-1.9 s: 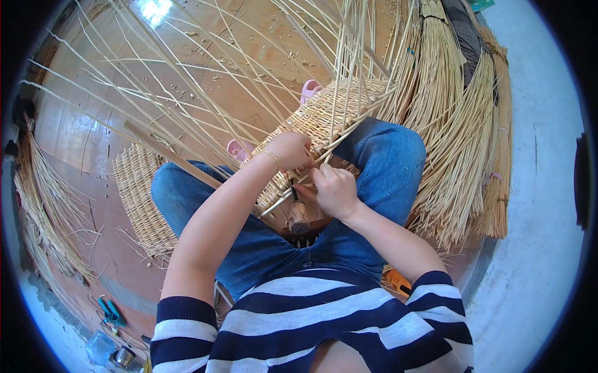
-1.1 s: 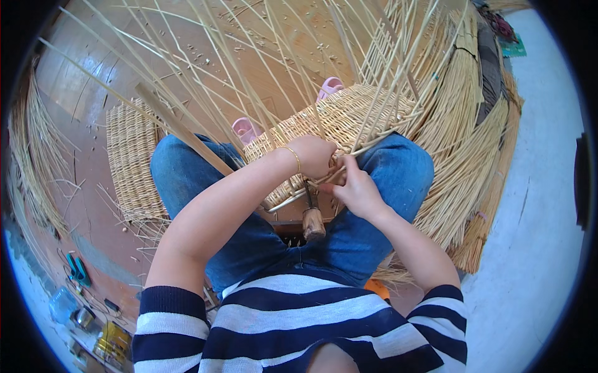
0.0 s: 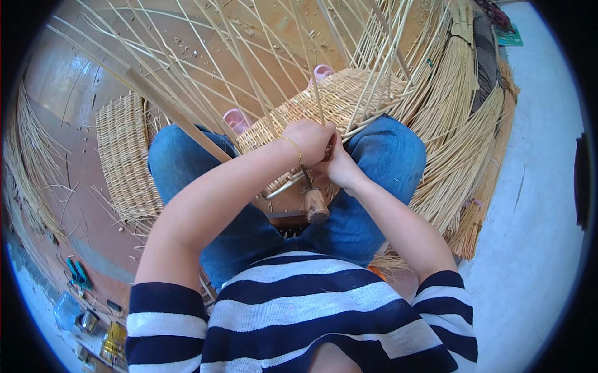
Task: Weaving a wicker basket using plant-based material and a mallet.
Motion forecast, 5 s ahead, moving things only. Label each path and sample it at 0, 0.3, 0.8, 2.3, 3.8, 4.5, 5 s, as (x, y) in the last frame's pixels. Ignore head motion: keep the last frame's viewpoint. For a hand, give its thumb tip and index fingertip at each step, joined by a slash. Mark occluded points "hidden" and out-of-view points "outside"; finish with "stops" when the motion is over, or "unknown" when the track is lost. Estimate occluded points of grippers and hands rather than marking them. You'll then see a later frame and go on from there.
unfinished wicker basket with upright stakes: (313, 114) (317, 114) (324, 110) (384, 176) (385, 111) (391, 118) (380, 116)
wooden-handled metal awl: (314, 198) (317, 207) (384, 254) (340, 262) (374, 172) (489, 235) hidden
left hand: (321, 153)/(321, 136) (322, 164)/(326, 138) (313, 150)/(320, 122) (285, 215)/(308, 155) (273, 40)/(245, 40) (305, 45)/(267, 48) (297, 38)/(280, 36)
right hand: (307, 161)/(324, 135) (307, 194)/(306, 187) (375, 259)/(377, 239) (337, 182)/(364, 161) (355, 118)/(376, 108) (472, 217)/(455, 199) (539, 232)/(509, 233)

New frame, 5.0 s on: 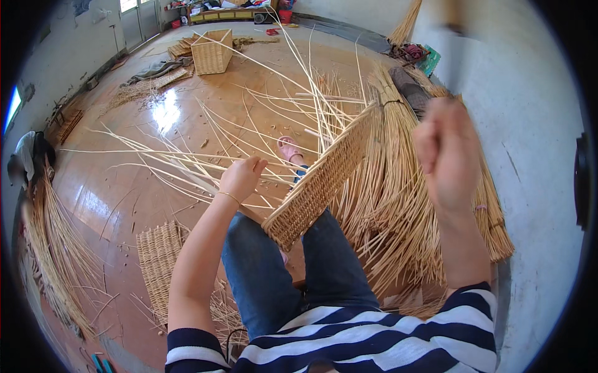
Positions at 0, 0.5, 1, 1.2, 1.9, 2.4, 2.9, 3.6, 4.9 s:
unfinished wicker basket with upright stakes: (320, 182) (330, 178) (322, 180) (326, 179) (322, 177) (325, 181) (314, 181) (311, 189) (289, 203)
wooden-handled metal awl: (455, 37) (328, 182) (325, 176) (320, 173) (464, 77) (311, 195) (400, 91) (388, 145) (311, 209)
left hand: (265, 161)/(260, 164) (275, 161)/(274, 156) (273, 175)/(277, 161) (279, 176)/(283, 160) (260, 189)/(287, 167) (272, 181)/(293, 161) (261, 179)/(273, 159) (275, 216)/(269, 203) (284, 210)/(279, 195)
right hand: (376, 144)/(373, 163) (356, 195)/(361, 213) (347, 196)/(347, 213) (340, 192)/(339, 208) (445, 126)/(418, 148) (348, 194)/(353, 218) (414, 160)/(394, 189) (363, 176)/(353, 172) (312, 188)/(307, 171)

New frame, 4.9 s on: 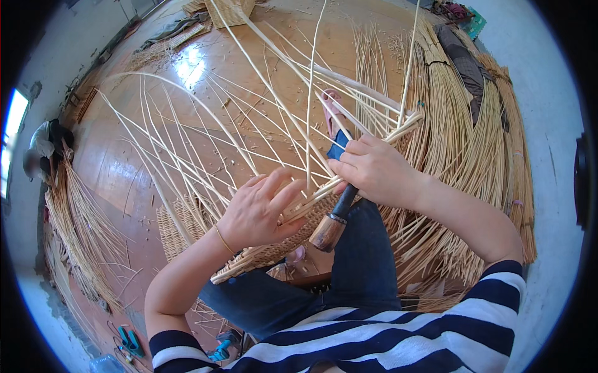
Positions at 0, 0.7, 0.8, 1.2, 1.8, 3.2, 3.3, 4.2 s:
wooden-handled metal awl: (336, 219) (336, 217) (338, 215) (344, 213) (298, 243) (277, 239) (280, 242) (328, 206)
left hand: (301, 218)/(296, 198) (319, 169)/(314, 149) (313, 145)/(300, 132) (271, 169)/(256, 158) (273, 147)/(262, 133) (286, 146)/(281, 136) (271, 161)/(266, 151) (275, 167)/(273, 155)
right hand: (340, 188)/(335, 165) (342, 187)/(345, 176) (346, 185)/(350, 175) (349, 183)/(336, 165) (315, 216)/(304, 205) (299, 212)/(291, 206) (300, 211)/(292, 204) (508, 227)/(470, 222)

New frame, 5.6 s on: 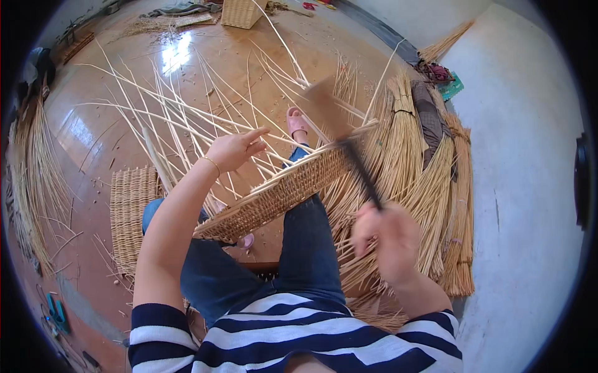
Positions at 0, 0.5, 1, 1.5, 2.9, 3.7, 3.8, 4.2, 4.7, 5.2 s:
unfinished wicker basket with upright stakes: (280, 189) (285, 184) (307, 169) (306, 169) (304, 175) (295, 179) (294, 176) (294, 180) (295, 189) (348, 233)
wooden-handled metal awl: (343, 140) (335, 192) (392, 97) (314, 87) hidden (355, 202) (353, 248) hidden hidden hidden
left hand: (268, 148)/(267, 133) (260, 137)/(265, 125) (329, 150)/(318, 145) (327, 148)/(318, 144) (318, 117)/(307, 118) (319, 117)/(313, 116) (316, 115)/(314, 102) (252, 145)/(254, 136) (223, 245)/(249, 247) (271, 232)/(288, 231)
right hand: (367, 216)/(358, 237) (338, 236)/(324, 245) (380, 98)/(377, 108) (327, 104)/(325, 103) (399, 166)/(389, 182) (366, 221)/(357, 234) (353, 264)/(347, 270) (351, 249)/(346, 257) (333, 143)/(335, 143) (411, 221)/(413, 219)

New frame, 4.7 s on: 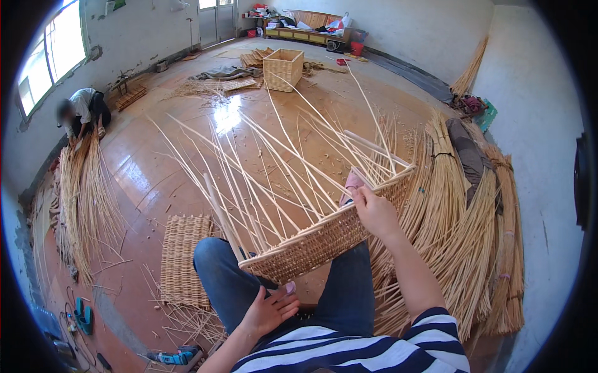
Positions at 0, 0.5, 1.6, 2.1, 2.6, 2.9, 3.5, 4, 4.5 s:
unfinished wicker basket with upright stakes: (325, 235) (379, 275) (306, 191) (316, 205) (316, 200) (320, 200) (342, 190) (354, 194) (337, 208)
left hand: (263, 286)/(287, 290) (309, 277)/(325, 277) (240, 232)/(253, 218) (299, 230)/(301, 223) (306, 224)/(309, 221) (308, 218)/(315, 215) (309, 247)/(285, 232) (293, 223)/(289, 226) (263, 235)/(267, 239)
right hand: (356, 194)/(361, 193) (438, 257)/(442, 255) (357, 228)/(357, 209) (362, 232)/(355, 224) (347, 268)/(354, 269) (350, 256)/(356, 258) (356, 203)/(337, 210) (367, 198)/(348, 203) (348, 221)/(333, 222)

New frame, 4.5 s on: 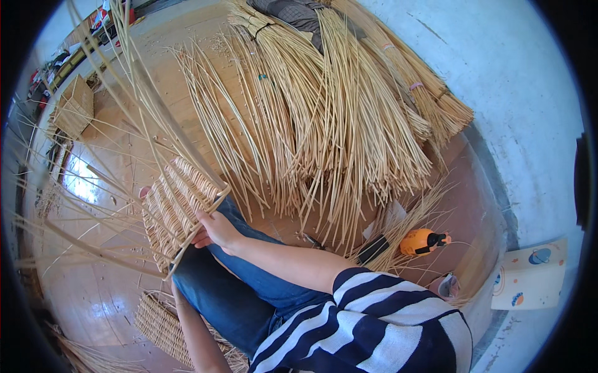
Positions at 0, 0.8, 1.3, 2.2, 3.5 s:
unfinished wicker basket with upright stakes: (179, 207) (186, 209) (184, 222) (187, 223) (180, 220)
long willow rod: hidden hidden (325, 151) (314, 117) (325, 120)
left hand: (176, 272)/(183, 266) (154, 277)/(162, 276) (153, 282)/(160, 281) (166, 292)/(167, 290) (163, 289)/(163, 287)
right hand: (198, 208)/(191, 221) (206, 218)/(199, 231) (308, 202)/(309, 205) (287, 172)/(292, 171) (318, 185)/(316, 193)

